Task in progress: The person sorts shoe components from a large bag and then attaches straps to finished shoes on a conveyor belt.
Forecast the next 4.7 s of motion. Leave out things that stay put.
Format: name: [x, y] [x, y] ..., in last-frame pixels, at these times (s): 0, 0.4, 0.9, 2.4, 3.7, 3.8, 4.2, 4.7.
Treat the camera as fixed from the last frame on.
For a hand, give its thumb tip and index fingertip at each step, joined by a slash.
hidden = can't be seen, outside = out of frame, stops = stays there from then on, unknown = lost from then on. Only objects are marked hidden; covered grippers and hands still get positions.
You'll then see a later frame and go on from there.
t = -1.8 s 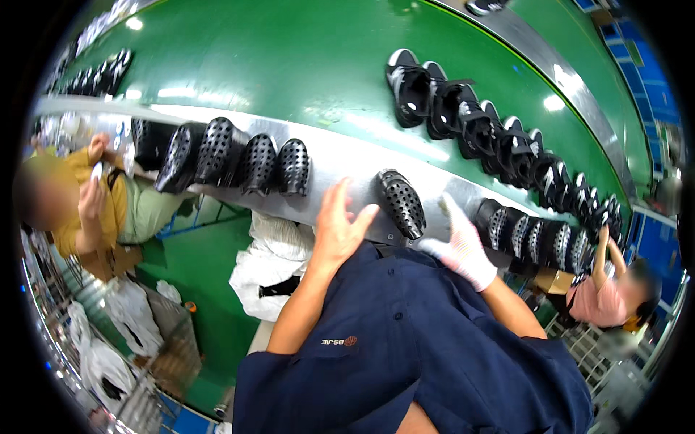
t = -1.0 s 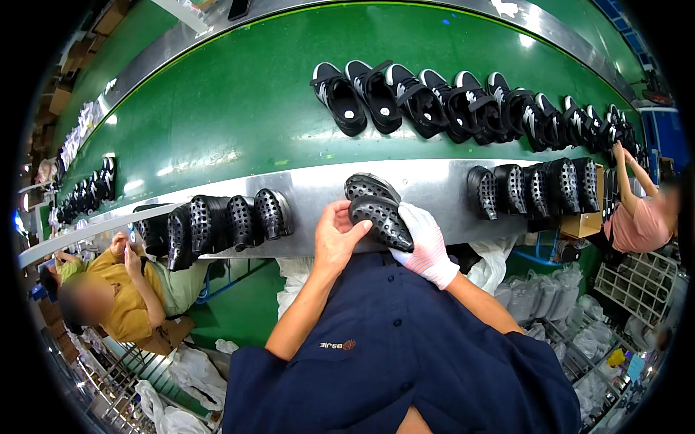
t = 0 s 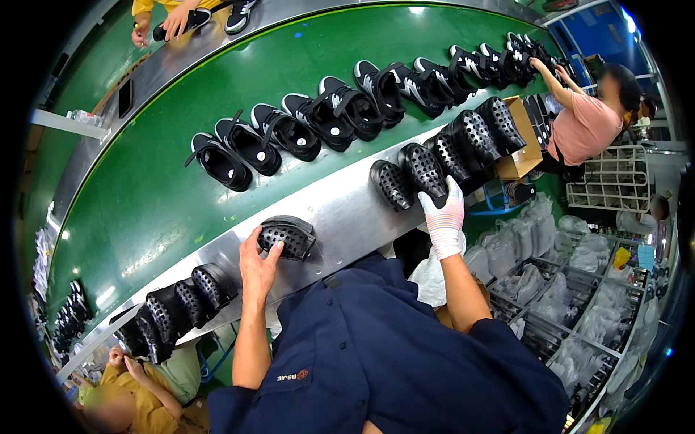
stack of black perforated shoe inserts: [287, 238] [299, 232] [320, 221] [349, 203] [355, 196] [356, 197] [350, 205] [288, 207]
black perforated shoe insert: hidden hidden hidden hidden [442, 190] [439, 185] [406, 244] [358, 227]
left hand: [279, 245]/[258, 228] [288, 233]/[276, 217] [306, 219]/[292, 203] [339, 198]/[332, 174] [343, 192]/[329, 168] [349, 191]/[331, 165] [351, 203]/[339, 180] [279, 201]/[278, 179]
right hand: [420, 196]/[450, 176] [325, 263]/[324, 217] [326, 246]/[331, 207] [345, 227]/[371, 199] [435, 217]/[459, 200] [435, 211]/[456, 194] [402, 266]/[422, 249] [365, 252]/[375, 231]

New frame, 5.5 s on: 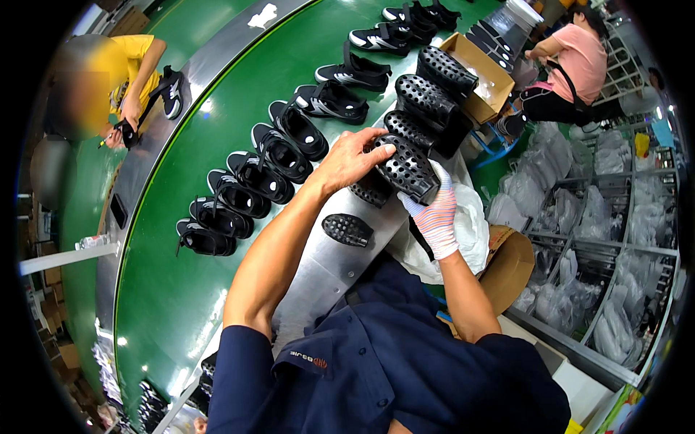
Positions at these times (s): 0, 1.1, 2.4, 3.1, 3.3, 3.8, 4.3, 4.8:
stack of black perforated shoe inserts: [404, 168] [402, 161] [391, 157] stops
black and grey strap sneaker: [206, 238] [206, 238] [206, 238] [206, 238] [179, 260] [187, 270] [196, 293] [273, 287]
black and grey strap sneaker: [221, 218] [221, 218] [221, 218] [221, 218] [193, 242] [196, 251] [201, 271] [285, 270]
black and grey strap sneaker: [239, 194] [239, 194] [239, 194] [239, 194] [239, 194] [239, 194] [224, 208] [263, 156]
black and grey strap sneaker: [260, 178] [260, 178] [260, 178] [241, 192] [245, 189] [254, 110] [252, 124] [252, 124]
black and grey strap sneaker: [281, 153] [281, 153] [281, 153] [262, 163] [265, 162] [292, 101] [283, 118] [283, 118]
black and grey strap sneaker: [299, 130] [299, 130] [299, 130] [299, 130] [276, 147] [313, 94] [307, 102] [307, 102]
left hand: [390, 149]/[381, 131] [361, 119]/[371, 131] [340, 187]/[330, 181] [243, 242]/[221, 235] [241, 251]/[221, 245] [239, 252]/[226, 251] [245, 272]/[232, 275] [337, 291]/[316, 282]
right hand: [400, 196]/[429, 162] [400, 188]/[424, 153] [419, 202]/[442, 164] [274, 219]/[257, 198] [274, 212]/[268, 201] [270, 149]/[266, 140] [252, 221]/[248, 213] [312, 192]/[306, 174]

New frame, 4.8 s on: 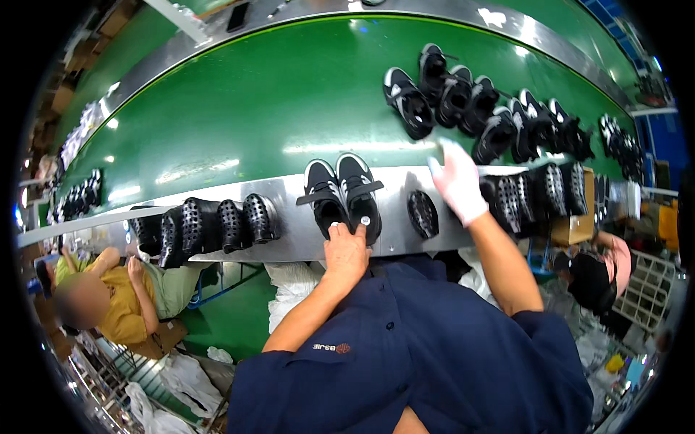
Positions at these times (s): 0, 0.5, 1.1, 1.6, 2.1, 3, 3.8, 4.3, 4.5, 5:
black perforated shoe insert: [230, 225] [230, 225] [230, 225] [230, 225] [228, 223] [342, 260] hidden hidden hidden hidden
black and grey strap sneaker: [325, 197] [325, 205] [325, 205] [325, 205] [325, 205] [321, 200] [333, 194] [342, 199] [341, 195] [326, 212]
black and grey strap sneaker: [359, 196] [363, 196] [394, 202] [393, 195] stops
left hand: [368, 250]/[359, 228] [360, 200]/[356, 190] [390, 205]/[388, 200] [393, 216]/[376, 175] [251, 241]/[236, 241] [330, 226]/[331, 226] [342, 209]/[343, 199] [339, 218]/[327, 186] [330, 216]/[324, 186] [326, 239]/[331, 230]
right hand: [431, 165]/[439, 149] [418, 233]/[437, 219] [399, 232]/[411, 231] [403, 214]/[414, 208] [405, 207]/[426, 204] [339, 279]/[362, 253] [355, 222]/[356, 217] [354, 216]/[363, 199] [351, 213]/[363, 203] [343, 239]/[353, 221]

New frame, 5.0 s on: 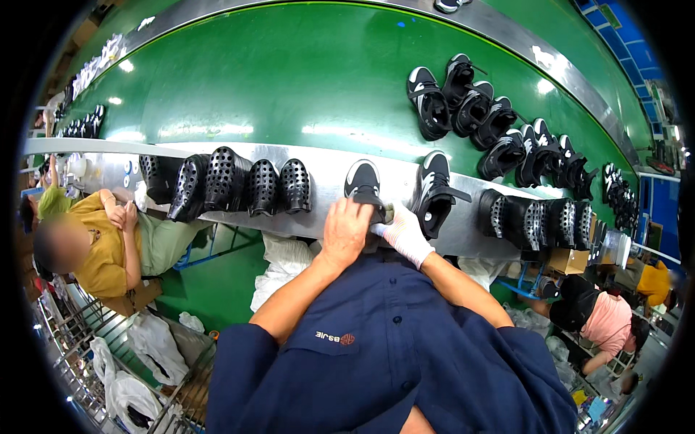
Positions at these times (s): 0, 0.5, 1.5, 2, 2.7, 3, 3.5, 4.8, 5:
black and grey strap sneaker: [364, 195] [364, 199] [359, 224] [348, 244] [349, 252] [351, 219] [352, 193] stops
black and grey strap sneaker: [433, 194] [433, 194] [433, 194] [433, 194] [433, 194] [433, 194] [415, 192] stops
left hand: [362, 221]/[369, 214] [353, 227]/[356, 218] [333, 250]/[320, 214] [326, 258]/[327, 217] [329, 262]/[334, 222] [330, 252]/[318, 230] [413, 219]/[404, 210] [399, 205]/[395, 212] [401, 205]/[397, 212]
right hand: [374, 226]/[385, 210] [370, 229]/[380, 217] [375, 240]/[371, 231] [362, 242]/[363, 236] [354, 251]/[362, 248] [421, 233]/[428, 232] [399, 214]/[404, 216] [421, 205]/[419, 211] [416, 210]/[412, 215]

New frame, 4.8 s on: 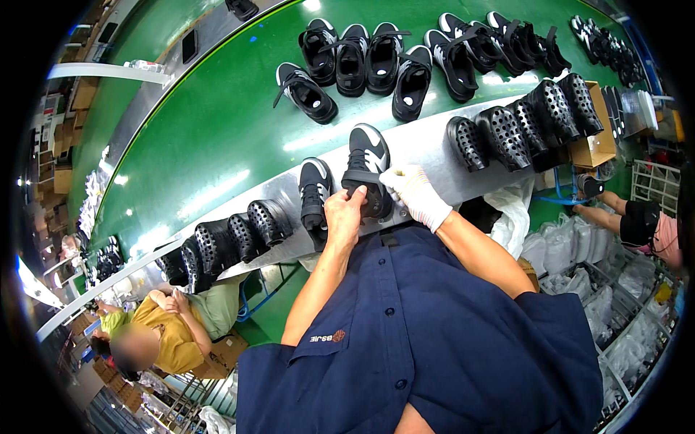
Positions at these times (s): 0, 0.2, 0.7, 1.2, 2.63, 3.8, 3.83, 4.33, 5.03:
black and grey strap sneaker: [315, 200] [315, 200] [315, 200] [315, 200] [315, 200] [205, 161] [204, 159] [198, 167] [198, 167]
black and grey strap sneaker: [368, 170] [369, 169] [371, 169] [372, 171] [367, 163] [230, 146] [228, 146] [221, 148] [221, 148]
black and grey strap sneaker: [306, 93] [306, 93] [306, 93] [306, 93] [306, 93] [306, 93] [306, 93] [306, 93] [259, 100]
black and grey strap sneaker: [319, 51] [319, 51] [319, 51] [319, 51] [319, 51] [319, 51] [319, 51] [319, 51] [286, 83]
black and grey strap sneaker: [383, 59] [383, 59] [383, 59] [383, 59] [383, 59] [383, 59] [383, 59] [383, 59] [378, 44]
black and grey strap sneaker: [412, 84] [412, 84] [412, 84] [412, 84] [412, 84] [398, 68] [403, 66] [413, 56] [413, 56]
black and grey strap sneaker: [451, 66] [451, 66] [451, 66] [451, 66] [451, 66] [426, 63] [431, 60] [440, 51] [440, 51]
left hand: [364, 188]/[365, 196] [366, 188]/[367, 195] [365, 190]/[365, 196] [363, 190]/[364, 196] [364, 189]/[360, 183] [246, 169]/[235, 167] [242, 168]/[232, 166] [308, 145]/[295, 124] [310, 106]/[299, 114]
right hand: [380, 179]/[382, 186] [382, 185]/[382, 191] [379, 188]/[381, 195] [374, 173]/[383, 180] [382, 188]/[390, 184] [409, 101]/[411, 97] [417, 96]/[417, 92] [339, 108]/[344, 75] [373, 89]/[376, 79]

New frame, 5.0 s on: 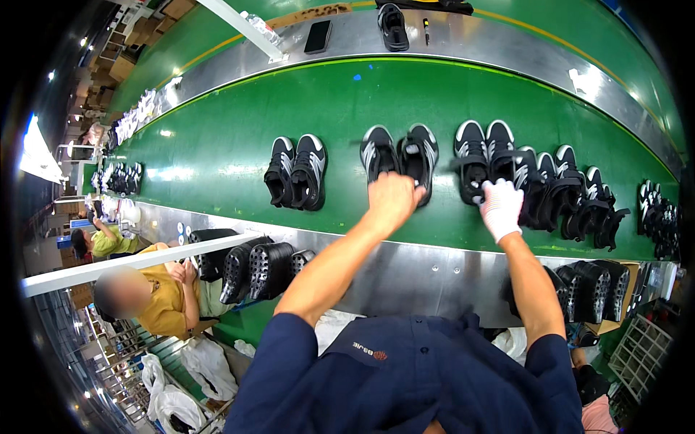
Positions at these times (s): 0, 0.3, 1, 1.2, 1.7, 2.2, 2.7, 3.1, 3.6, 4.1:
black and grey strap sneaker: [308, 171] [308, 171] [301, 166] [301, 168] [320, 164] [374, 159] [377, 161] [374, 167] stops
black and grey strap sneaker: [379, 157] [388, 247] [392, 271] stops
black and grey strap sneaker: [418, 163] [428, 254] [430, 274] stops
black and grey strap sneaker: [471, 161] [456, 160] stops
black and grey strap sneaker: [501, 156] [486, 156] stops
left hand: [423, 193]/[407, 191] [424, 292]/[412, 286] [303, 187]/[300, 170] [302, 190]/[296, 183] [321, 170]/[318, 167] [381, 174]/[377, 172] [385, 179]/[384, 165] [374, 186]/[371, 176] [380, 190]/[366, 183] [289, 178]/[281, 175]
right hand: [478, 201]/[485, 193] [486, 228]/[494, 207] [471, 295]/[477, 291] [472, 294]/[475, 292] [443, 235]/[449, 228] [393, 186]/[407, 182] [395, 183]/[405, 183] [392, 184]/[401, 186] [389, 182]/[392, 170] [388, 185]/[401, 177]

